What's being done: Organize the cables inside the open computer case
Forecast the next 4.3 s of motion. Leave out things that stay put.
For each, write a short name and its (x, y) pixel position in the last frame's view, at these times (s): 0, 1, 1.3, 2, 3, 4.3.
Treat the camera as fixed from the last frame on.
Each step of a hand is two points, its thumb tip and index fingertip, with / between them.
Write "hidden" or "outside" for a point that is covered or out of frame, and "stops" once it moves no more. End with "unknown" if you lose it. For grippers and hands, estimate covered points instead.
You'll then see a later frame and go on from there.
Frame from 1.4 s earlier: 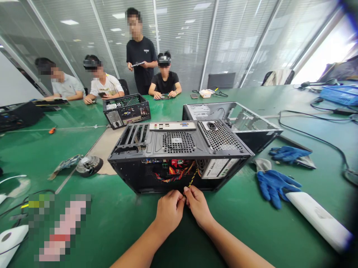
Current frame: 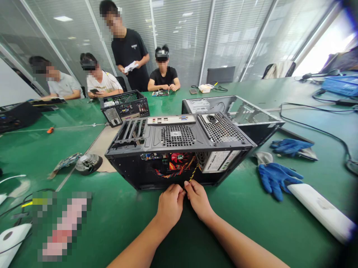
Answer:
left hand: (180, 192)/(183, 196) (182, 192)/(184, 196) (183, 192)/(184, 196) (184, 192)/(185, 196) (178, 190)/(179, 192) (176, 185)/(178, 188)
right hand: (185, 181)/(188, 192) (185, 181)/(189, 191) (185, 181)/(189, 192) (186, 181)/(189, 191) (182, 183)/(185, 191) (180, 179)/(182, 185)

